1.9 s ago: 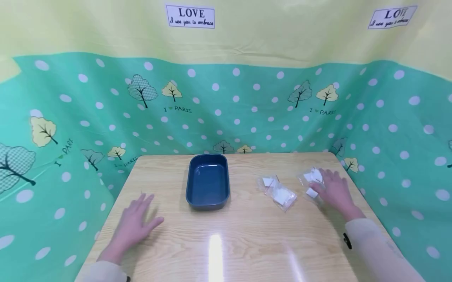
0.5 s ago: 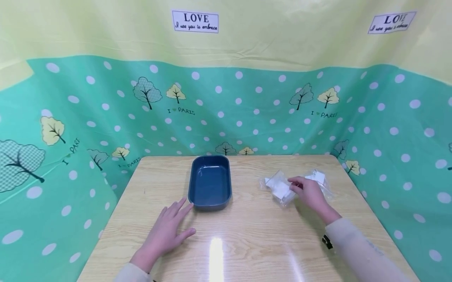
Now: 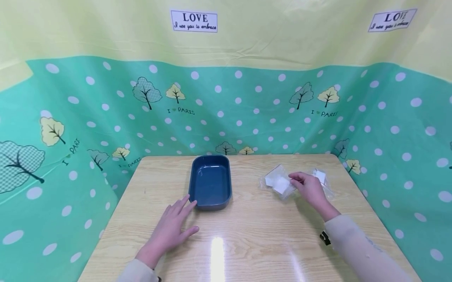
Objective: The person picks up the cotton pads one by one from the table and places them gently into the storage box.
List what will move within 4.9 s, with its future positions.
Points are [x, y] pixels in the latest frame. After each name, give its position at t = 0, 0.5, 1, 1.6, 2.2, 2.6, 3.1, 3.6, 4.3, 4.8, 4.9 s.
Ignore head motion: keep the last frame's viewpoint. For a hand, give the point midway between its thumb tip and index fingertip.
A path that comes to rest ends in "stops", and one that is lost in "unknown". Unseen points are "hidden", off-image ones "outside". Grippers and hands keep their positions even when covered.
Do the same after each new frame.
cotton pad in clear plastic bag: [280, 183] [285, 180] [283, 173] [268, 169] [250, 173] [233, 179] [214, 189] [211, 190] [213, 194] [216, 198] [216, 198]
right hand: [290, 178] [293, 174] [290, 169] [276, 165] [258, 170] [241, 176] [219, 188] [216, 190] [214, 195] [259, 189] [271, 185]

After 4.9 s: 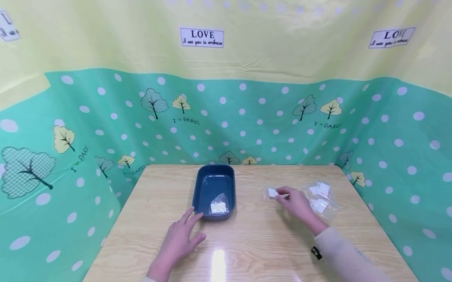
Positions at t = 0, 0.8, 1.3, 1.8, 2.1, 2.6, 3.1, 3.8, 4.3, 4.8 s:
cotton pad in clear plastic bag: [273, 193] [273, 193] [274, 193] [273, 194] [273, 194] [273, 195] [273, 195] [265, 192] [239, 186] [224, 195]
right hand: [274, 195] [282, 197] [280, 204] [279, 206] [279, 206] [279, 206] [279, 206] [272, 200] [246, 196] [232, 203]

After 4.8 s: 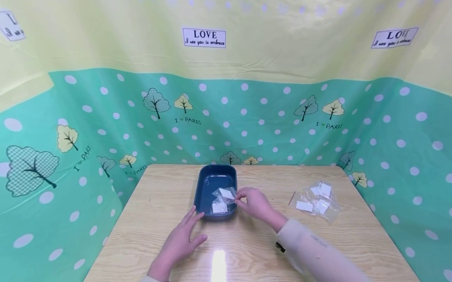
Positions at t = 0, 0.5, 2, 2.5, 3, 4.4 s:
cotton pad in clear plastic bag: [225, 194] [223, 200] [218, 207] stops
cotton pad in clear plastic bag: [304, 206] [304, 206] [304, 206] [304, 206] [304, 206] [295, 201]
right hand: [233, 203] [231, 207] [278, 202] [312, 196] [305, 200] [300, 210]

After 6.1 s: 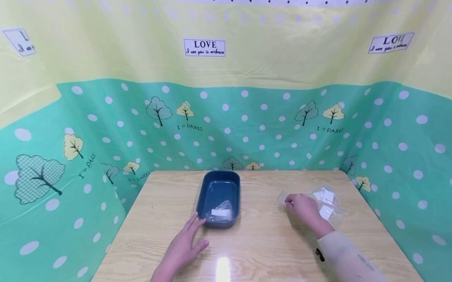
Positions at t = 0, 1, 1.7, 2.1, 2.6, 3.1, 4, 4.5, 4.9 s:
cotton pad in clear plastic bag: [283, 201] [226, 202] [218, 211] [221, 210] stops
right hand: [285, 206] [228, 209] [216, 220] [215, 227] [217, 226] [220, 223] [265, 215] [309, 206] [312, 212]

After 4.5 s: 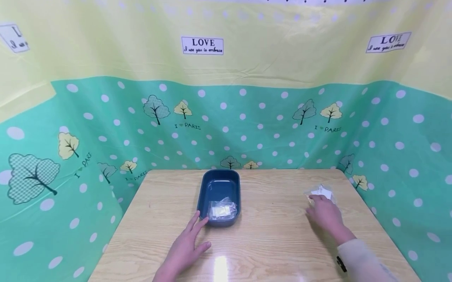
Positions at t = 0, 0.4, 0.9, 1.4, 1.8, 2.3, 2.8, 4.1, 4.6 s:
cotton pad in clear plastic bag: [320, 211] [318, 211] [315, 210] [313, 209] [313, 203] [302, 200] [290, 197] [220, 199] [220, 203]
right hand: [307, 205] [309, 211] [311, 212] [313, 218] [313, 208] [302, 202] [289, 197] [220, 202] [224, 208]

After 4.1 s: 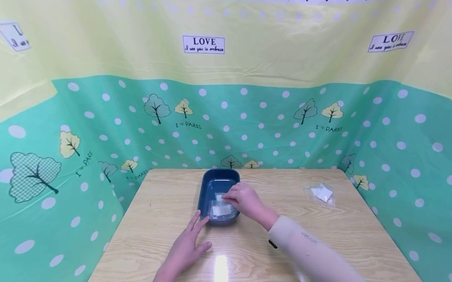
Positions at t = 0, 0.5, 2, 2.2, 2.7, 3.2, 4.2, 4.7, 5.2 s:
right hand: [221, 201] [224, 207] [310, 202] [322, 201] [327, 201] [326, 204] stops

